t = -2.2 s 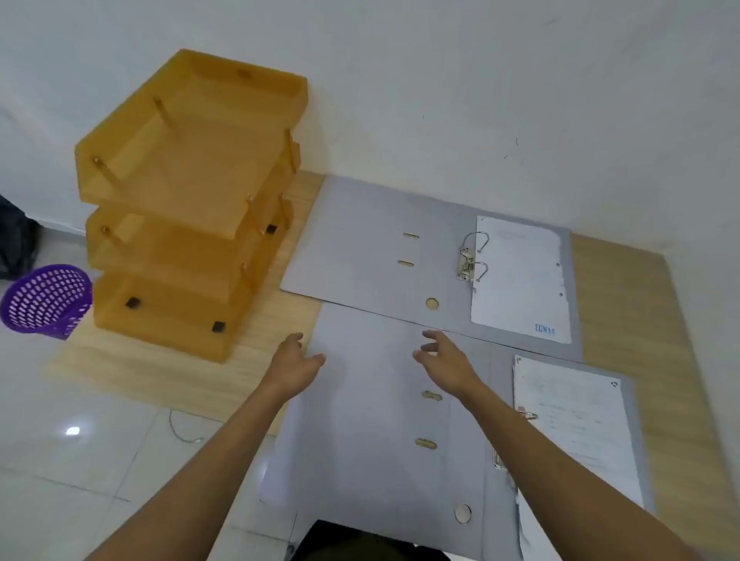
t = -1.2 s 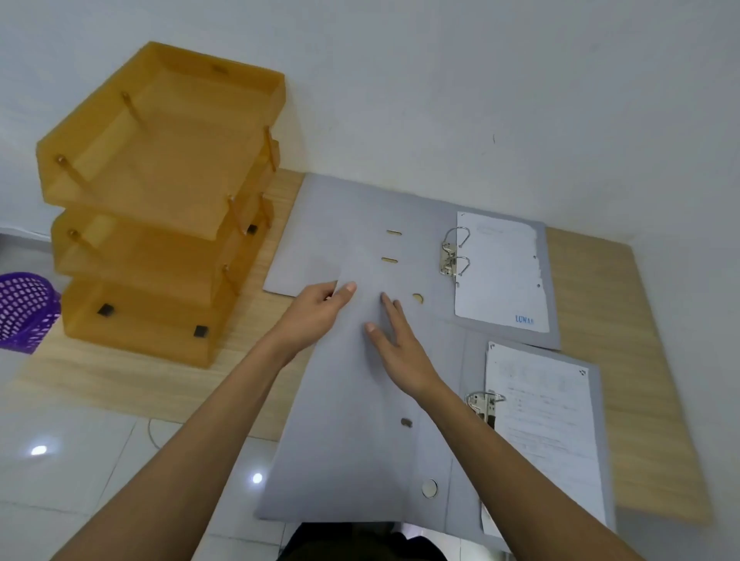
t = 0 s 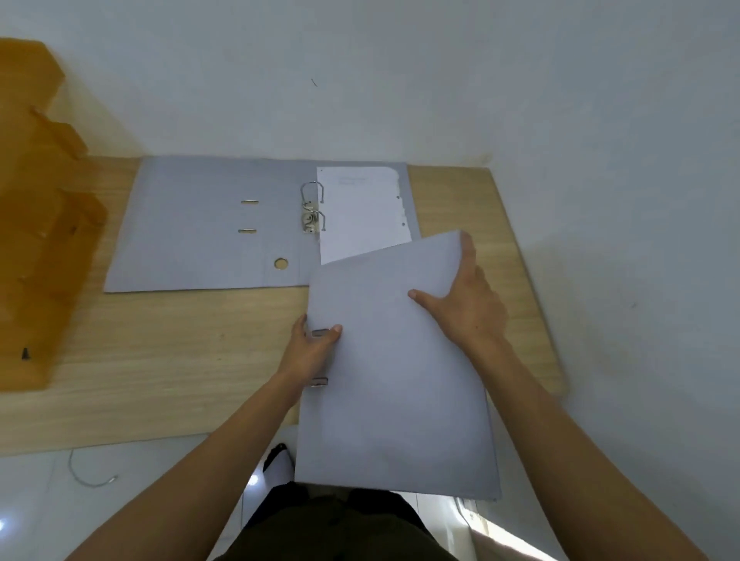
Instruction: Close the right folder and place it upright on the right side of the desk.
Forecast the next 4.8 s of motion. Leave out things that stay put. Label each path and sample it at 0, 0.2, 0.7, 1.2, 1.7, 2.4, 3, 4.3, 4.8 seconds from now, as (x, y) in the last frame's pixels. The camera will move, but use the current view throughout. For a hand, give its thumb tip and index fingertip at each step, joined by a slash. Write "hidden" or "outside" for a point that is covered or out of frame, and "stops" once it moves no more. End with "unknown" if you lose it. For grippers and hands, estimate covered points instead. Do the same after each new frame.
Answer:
gray lever arch folder: (395, 370) (405, 373) (406, 379) (423, 376) (440, 366) (471, 323) (522, 207) (552, 159) (543, 158)
left hand: (339, 324)/(311, 318) (351, 335)/(339, 346) (377, 338)/(359, 346) (413, 329)/(389, 332) (420, 301)/(405, 314) (500, 259)/(486, 271) (535, 246)/(515, 189) (560, 199)/(537, 152) (539, 206)/(530, 178)
right hand: (409, 289)/(464, 236) (423, 319)/(466, 276) (423, 343)/(449, 309) (449, 337)/(468, 313) (465, 325)/(487, 308) (508, 249)/(508, 246) (583, 199)/(567, 186) (582, 180)/(572, 192) (570, 189)/(567, 196)

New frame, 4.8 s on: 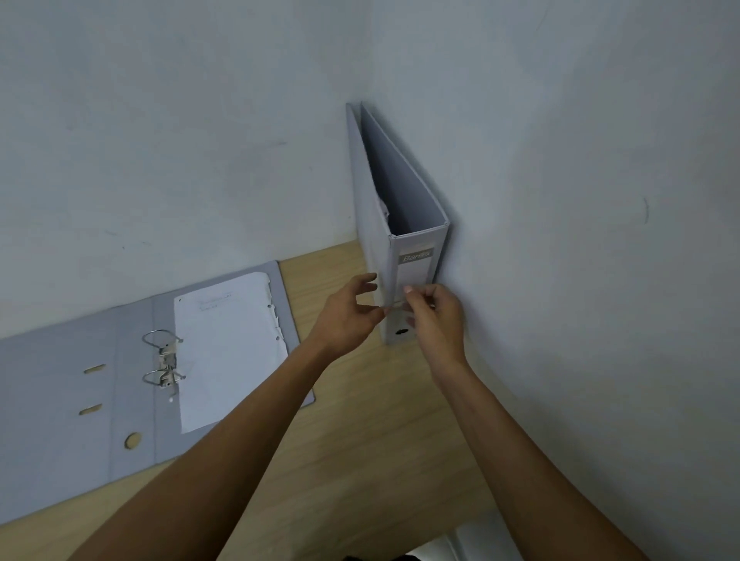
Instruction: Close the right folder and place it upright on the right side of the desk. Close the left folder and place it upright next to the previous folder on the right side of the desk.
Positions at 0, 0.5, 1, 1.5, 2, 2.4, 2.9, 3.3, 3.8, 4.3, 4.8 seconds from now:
gray lever arch folder: (397, 231) (416, 221) stops
gray lever arch folder: (136, 379) (136, 379) (136, 379) (161, 376) (175, 404) (188, 400) (134, 424) (117, 423) (179, 379) (246, 383) (247, 389)
left hand: (386, 307)/(373, 271) (256, 348)/(255, 319) (40, 458)/(51, 431) (25, 482)/(12, 446) outside outside outside outside (70, 370)/(67, 355) (163, 402)/(135, 401) (184, 406)/(153, 407)
right hand: (405, 287)/(404, 296) (265, 341)/(268, 352) (77, 427)/(83, 438) (44, 441)/(56, 443) (12, 464)/(38, 441) (28, 465)/(60, 435) outside outside (64, 340)/(68, 322) (249, 345)/(261, 292) (231, 413)/(243, 367)

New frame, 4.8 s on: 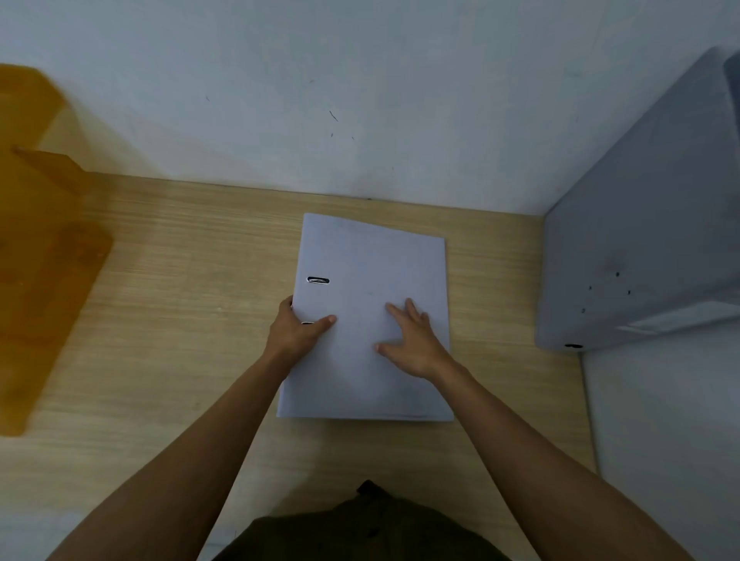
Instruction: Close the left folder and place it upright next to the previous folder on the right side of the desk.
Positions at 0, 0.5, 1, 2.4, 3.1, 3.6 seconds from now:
gray lever arch folder: (370, 318) (377, 321) (397, 299) (603, 292) (624, 242) (629, 244)
left hand: (335, 317)/(301, 301) (307, 275)/(352, 299) (375, 262)/(392, 269) (554, 366)/(544, 280) (575, 328)/(565, 247) (576, 324)/(558, 246)
right hand: (374, 344)/(390, 303) (386, 306)/(406, 287) (407, 271)/(430, 248) (612, 358)/(622, 327) (623, 317)/(635, 323) (626, 316)/(636, 323)

